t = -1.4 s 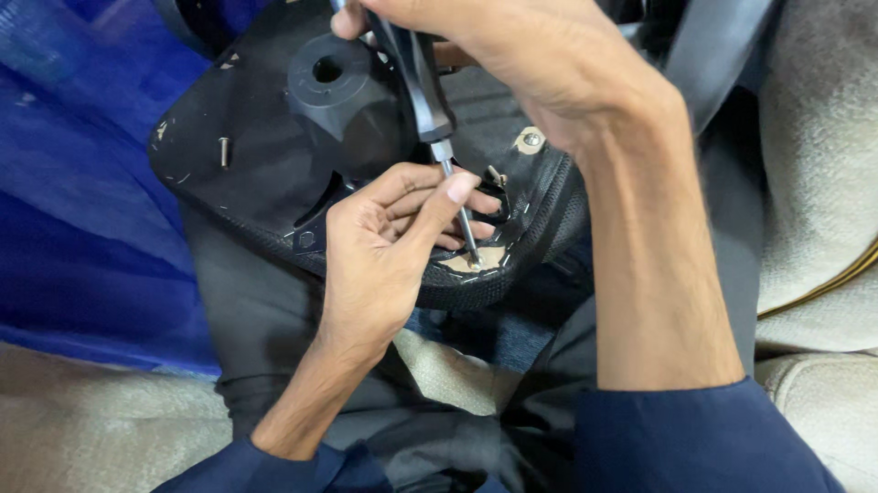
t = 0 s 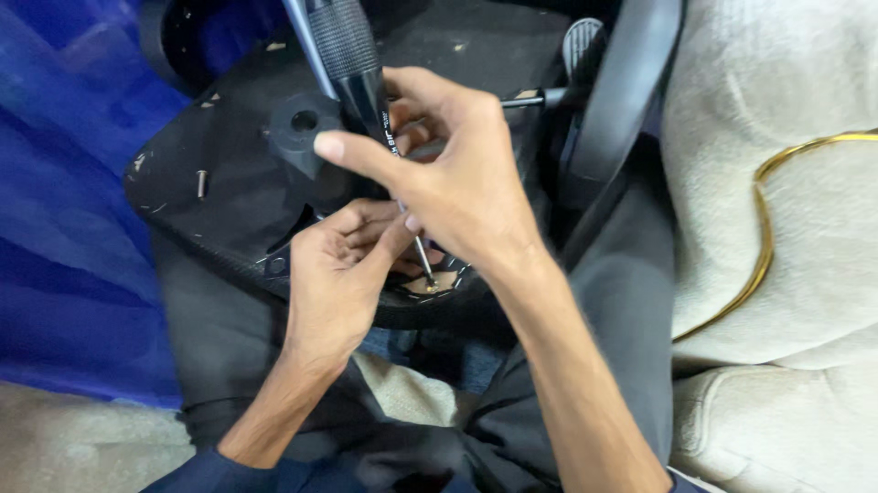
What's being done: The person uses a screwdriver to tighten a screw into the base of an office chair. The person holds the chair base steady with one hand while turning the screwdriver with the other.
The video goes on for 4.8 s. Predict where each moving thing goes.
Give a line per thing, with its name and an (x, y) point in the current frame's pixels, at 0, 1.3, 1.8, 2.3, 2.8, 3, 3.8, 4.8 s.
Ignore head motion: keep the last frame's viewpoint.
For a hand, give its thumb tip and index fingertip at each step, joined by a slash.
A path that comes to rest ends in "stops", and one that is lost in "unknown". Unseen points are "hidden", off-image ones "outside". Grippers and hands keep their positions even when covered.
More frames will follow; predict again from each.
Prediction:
black-handled screwdriver: (368, 110) (368, 100) (370, 92) (368, 90) (373, 106) (369, 105) (365, 89) (374, 93)
small silver screw: (431, 283) (428, 267) (430, 263) (424, 257) (425, 274) stops
left hand: (410, 218)/(422, 216) (398, 210)/(428, 199) (413, 215)/(419, 204) (409, 210)/(426, 206) (419, 217)/(426, 216) (421, 215)/(422, 215) (407, 211)/(428, 197) (381, 240)/(301, 166)
right hand: (325, 142)/(356, 76) (366, 125)/(383, 65) (350, 119)/(360, 77) (381, 119)/(366, 90) (382, 141)/(357, 109) (373, 143)/(349, 107) (365, 96)/(326, 79) (390, 118)/(353, 49)

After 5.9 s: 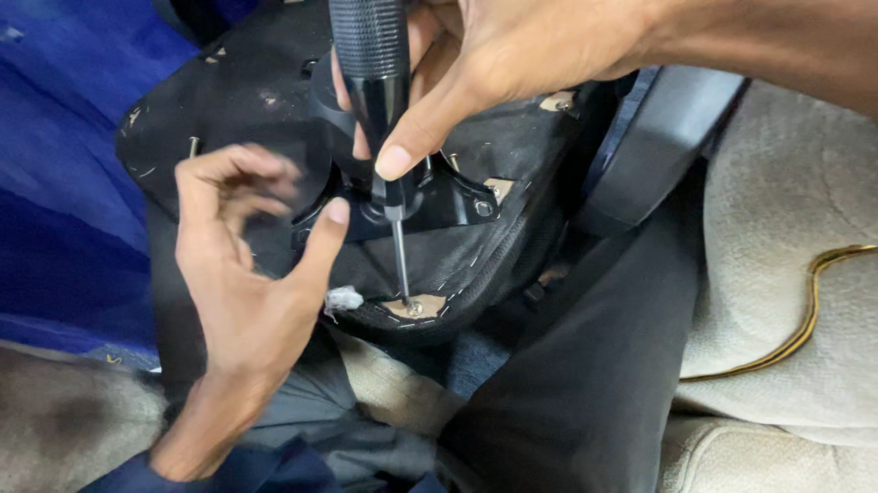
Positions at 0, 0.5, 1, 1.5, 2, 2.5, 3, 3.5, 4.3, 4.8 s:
black-handled screwdriver: (381, 123) (392, 129) (407, 136) (406, 139) (404, 136) (405, 135) (403, 138) (401, 141) (415, 140) (411, 133)
small silver screw: (414, 308) (414, 307) (416, 308) (418, 314) (417, 320) (422, 323) stops
left hand: (341, 200)/(268, 156) (414, 267)/(424, 225) (421, 270)/(429, 252) (355, 165)/(414, 153) (410, 190)/(396, 166) (398, 186)/(426, 169) (419, 195)/(393, 181) (405, 192)/(426, 175) (410, 188)/(442, 172) (423, 203)/(434, 170)
right hand: (405, 168)/(384, 120) (406, 165)/(376, 118) (395, 129)/(382, 80) (385, 110)/(346, 57) (393, 55)/(343, 23) (393, 57)/(344, 16) (409, 65)/(363, 5) (415, 85)/(347, 38) (384, 143)/(446, 31) (380, 147)/(415, 58)

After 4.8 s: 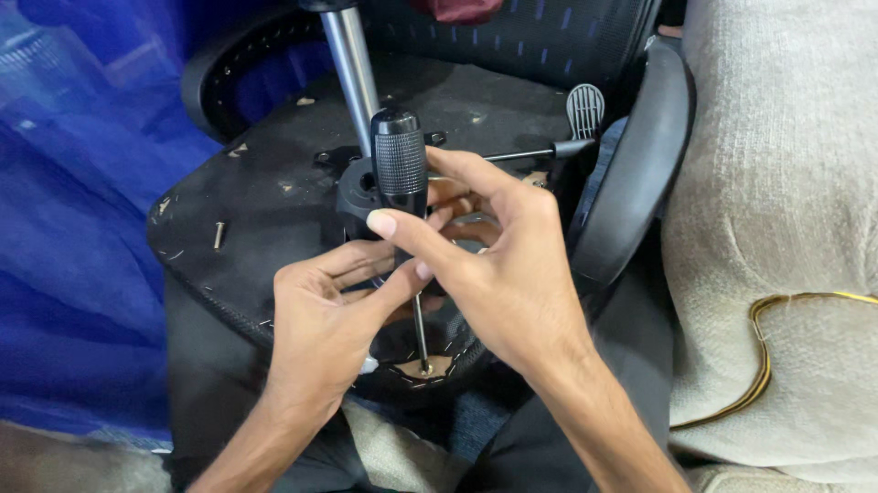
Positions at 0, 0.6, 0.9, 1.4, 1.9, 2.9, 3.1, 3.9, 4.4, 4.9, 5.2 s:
black-handled screwdriver: (407, 212) (404, 219) (406, 218) (401, 217) (394, 214) (414, 203) (416, 208) (419, 200) (420, 212) (425, 217) (429, 232)
left hand: (419, 266)/(426, 239) (393, 256)/(437, 262) (401, 263)/(433, 235) (415, 273)/(438, 265) (388, 253)/(441, 281) (422, 286)/(450, 277) (424, 287)/(450, 278) (369, 240)/(426, 273) (368, 245)/(422, 271) (431, 299)/(454, 285) (441, 311)/(442, 300)
right hand: (386, 226)/(408, 159) (398, 227)/(412, 164) (394, 232)/(430, 165) (398, 222)/(393, 200) (384, 236)/(405, 181) (399, 220)/(403, 146) (409, 221)/(408, 160) (412, 218)/(433, 138) (417, 230)/(433, 155) (417, 234)/(424, 185) (381, 234)/(406, 216)

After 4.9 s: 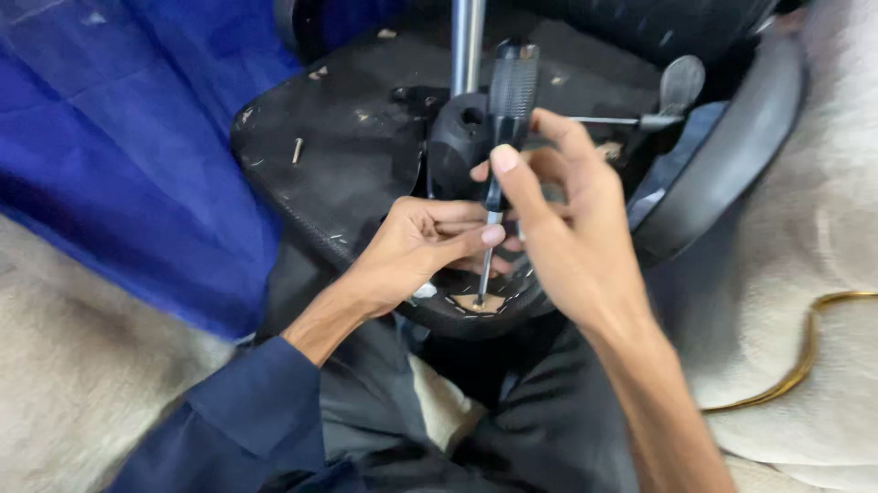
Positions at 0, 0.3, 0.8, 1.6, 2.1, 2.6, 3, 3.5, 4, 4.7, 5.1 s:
black-handled screwdriver: (503, 151) (503, 166) (494, 148) (498, 148) (492, 150) (475, 148) (482, 150) (473, 146) (487, 144) (494, 151) (476, 153)
left hand: (492, 232)/(511, 226) (498, 245)/(497, 238) (490, 236)/(518, 219) (505, 241)/(492, 244) (476, 195)/(511, 203) (454, 166)/(504, 182) (495, 191)/(484, 206) (466, 183)/(498, 181) (476, 190)/(492, 184) (505, 201)/(509, 180) (476, 171)/(507, 173)
right hand: (502, 157)/(510, 117) (467, 155)/(485, 147) (477, 145)/(488, 151) (467, 166)/(495, 105) (483, 159)/(470, 136) (467, 118)/(477, 64) (471, 109)/(483, 68) (493, 106)/(474, 66) (484, 86)/(482, 39) (499, 74)/(497, 51) (512, 71)/(481, 55)

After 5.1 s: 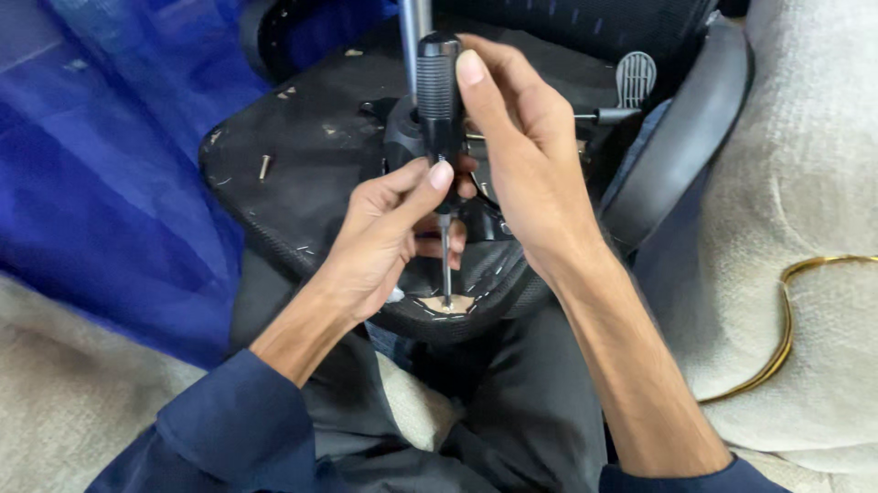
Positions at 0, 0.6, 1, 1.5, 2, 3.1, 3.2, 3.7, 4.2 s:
small silver screw: (447, 305) (458, 308) (465, 301) (458, 304) stops
left hand: (443, 169)/(476, 170) (431, 189)/(466, 199) (452, 208)/(454, 202) (447, 208)/(459, 200) (424, 193)/(462, 196) (413, 184)/(460, 196) (413, 184)/(460, 187) (417, 188)/(464, 208) (417, 191)/(463, 203)
right hand: (467, 63)/(438, 50) (457, 91)/(431, 66) (429, 109)/(431, 72) (441, 114)/(431, 86) (441, 118)/(433, 57) (448, 128)/(450, 87) (458, 119)/(445, 85) (456, 113)/(450, 82) (447, 129)/(455, 87)

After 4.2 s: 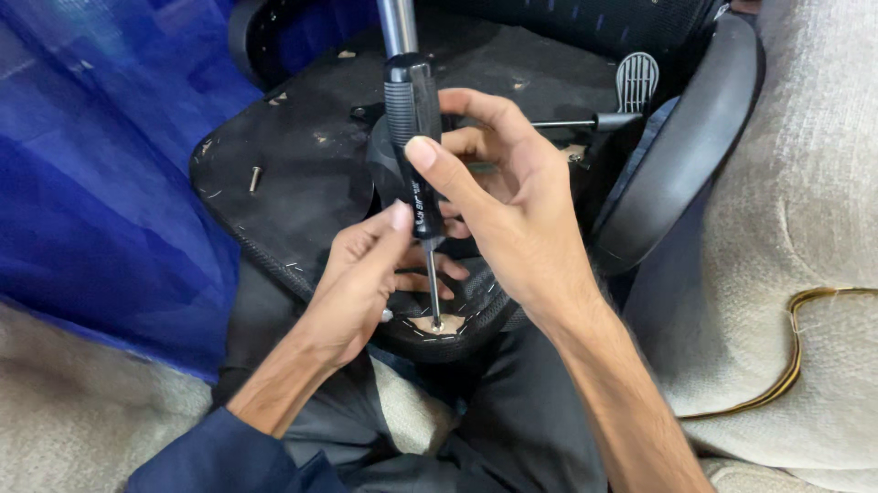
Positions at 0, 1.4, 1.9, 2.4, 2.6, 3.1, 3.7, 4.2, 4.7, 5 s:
left hand: (402, 208)/(453, 217) (410, 214)/(460, 230) (412, 219)/(458, 233) (432, 236)/(453, 243) (405, 219)/(458, 227) (430, 230)/(451, 226) (422, 230)/(443, 225) (405, 215)/(446, 218) (401, 213)/(450, 220) (415, 225)/(441, 220)
right hand: (424, 152)/(434, 103) (435, 142)/(421, 101) (424, 141)/(439, 109) (398, 152)/(413, 96) (426, 129)/(411, 94) (392, 132)/(413, 64) (404, 134)/(411, 100) (433, 111)/(406, 66) (401, 118)/(405, 70) (426, 110)/(402, 86)

